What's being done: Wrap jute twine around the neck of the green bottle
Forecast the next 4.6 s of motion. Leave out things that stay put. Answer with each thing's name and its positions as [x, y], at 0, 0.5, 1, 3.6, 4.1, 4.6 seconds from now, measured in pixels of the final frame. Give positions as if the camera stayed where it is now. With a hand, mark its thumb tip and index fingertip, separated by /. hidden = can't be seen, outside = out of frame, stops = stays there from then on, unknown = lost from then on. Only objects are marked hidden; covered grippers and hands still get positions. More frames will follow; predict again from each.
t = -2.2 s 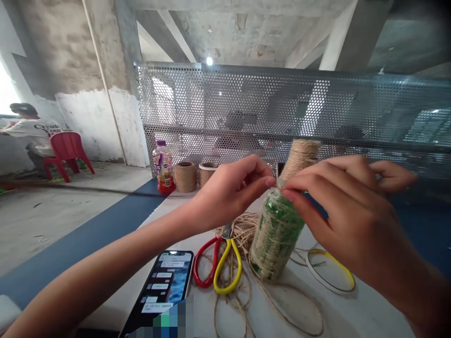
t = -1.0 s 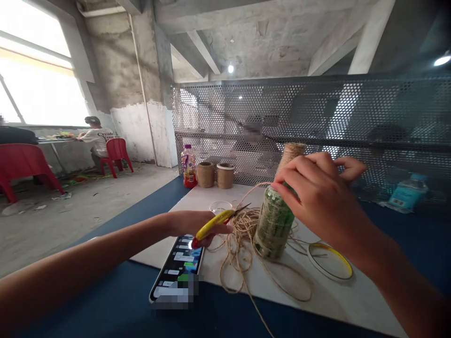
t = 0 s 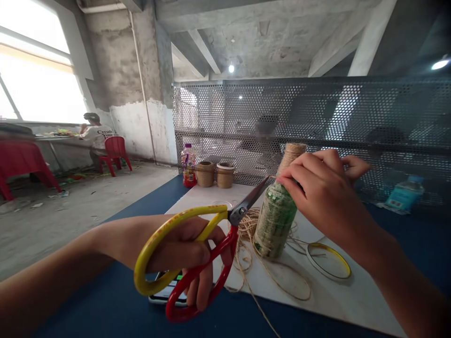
red and yellow scissors: [201, 246] [211, 236] hidden [223, 224] stops
left hand: [212, 256]/[225, 312] [231, 245]/[205, 267] unknown
right hand: [283, 177]/[290, 187] [281, 178]/[285, 186] [280, 179]/[285, 190] [294, 176]/[293, 178] [273, 180]/[267, 173] [290, 173]/[294, 179]

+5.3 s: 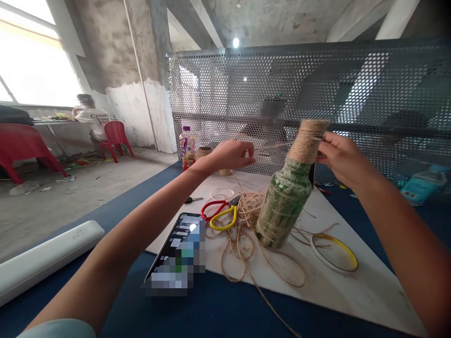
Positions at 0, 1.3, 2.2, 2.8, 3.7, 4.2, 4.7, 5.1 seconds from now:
left hand: [254, 161]/[250, 159] [234, 143]/[230, 150] [205, 130]/[203, 138] [255, 142]/[246, 152] [233, 131]/[227, 143] [201, 114]/[203, 117] [184, 88]/[179, 76] [243, 118]/[239, 127]
right hand: [311, 142]/[307, 145] [384, 127]/[376, 123] [423, 141]/[420, 160] unknown

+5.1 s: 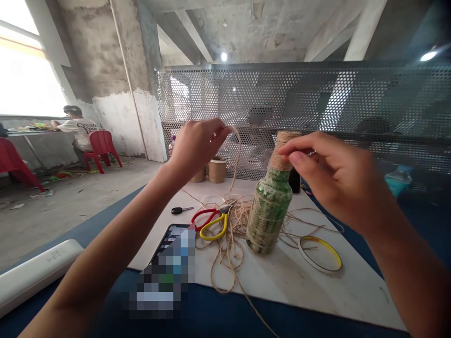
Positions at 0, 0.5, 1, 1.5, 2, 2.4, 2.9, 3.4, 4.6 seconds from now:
left hand: [227, 131]/[224, 139] [222, 130]/[215, 147] [221, 187]/[234, 174] [272, 185]/[263, 192] [266, 165]/[265, 169] [267, 166]/[263, 171] [266, 168]/[261, 171] [265, 166]/[258, 169] [267, 169]/[263, 167]
right hand: [292, 158]/[281, 157] [258, 176]/[244, 201] [277, 178]/[293, 197] [271, 194]/[287, 204] [278, 163]/[293, 145] [274, 162]/[275, 147] [269, 167]/[271, 149] [274, 164]/[267, 146] [267, 172]/[270, 149]

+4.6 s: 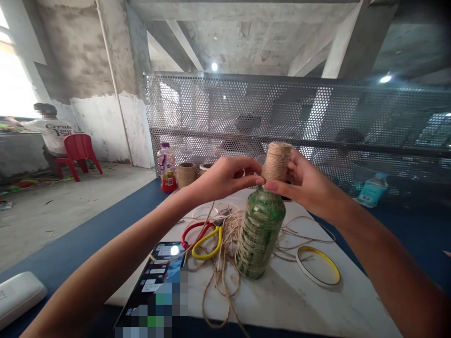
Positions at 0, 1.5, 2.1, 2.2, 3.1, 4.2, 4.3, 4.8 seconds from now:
right hand: [267, 184]/[268, 160] [275, 185]/[267, 158] [274, 178]/[269, 153] [272, 180]/[268, 154] [272, 184]/[271, 152] [268, 189]/[274, 145] [266, 187]/[275, 146] [270, 187]/[274, 145]

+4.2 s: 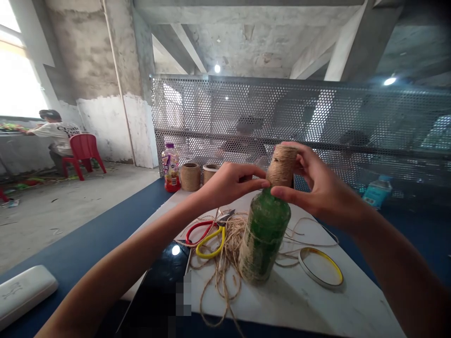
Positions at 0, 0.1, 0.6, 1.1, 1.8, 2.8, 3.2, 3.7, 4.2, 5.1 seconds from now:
right hand: [272, 189]/[278, 146] [270, 186]/[279, 147] [274, 187]/[278, 146] [276, 183]/[275, 150] [273, 182]/[274, 150] [279, 183]/[268, 155] [272, 183]/[270, 156] [274, 187]/[274, 150] [282, 179]/[272, 151] [276, 182]/[279, 151]

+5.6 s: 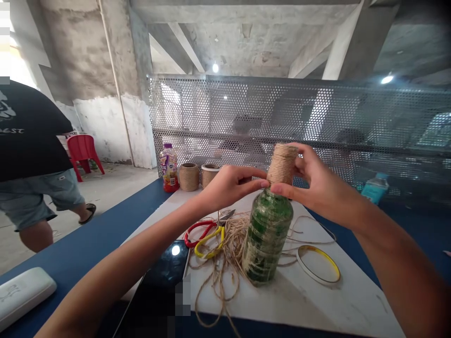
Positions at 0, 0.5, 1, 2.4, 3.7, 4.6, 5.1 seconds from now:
loose jute twine: [232, 242] [233, 244] [232, 244] [231, 245] [232, 246] [230, 248] [233, 251]
right hand: [273, 187]/[280, 147] [275, 193]/[272, 152] [282, 182]/[271, 153] [277, 186]/[269, 153] [282, 185]/[271, 153] [277, 190]/[274, 150] [282, 190]/[271, 153]

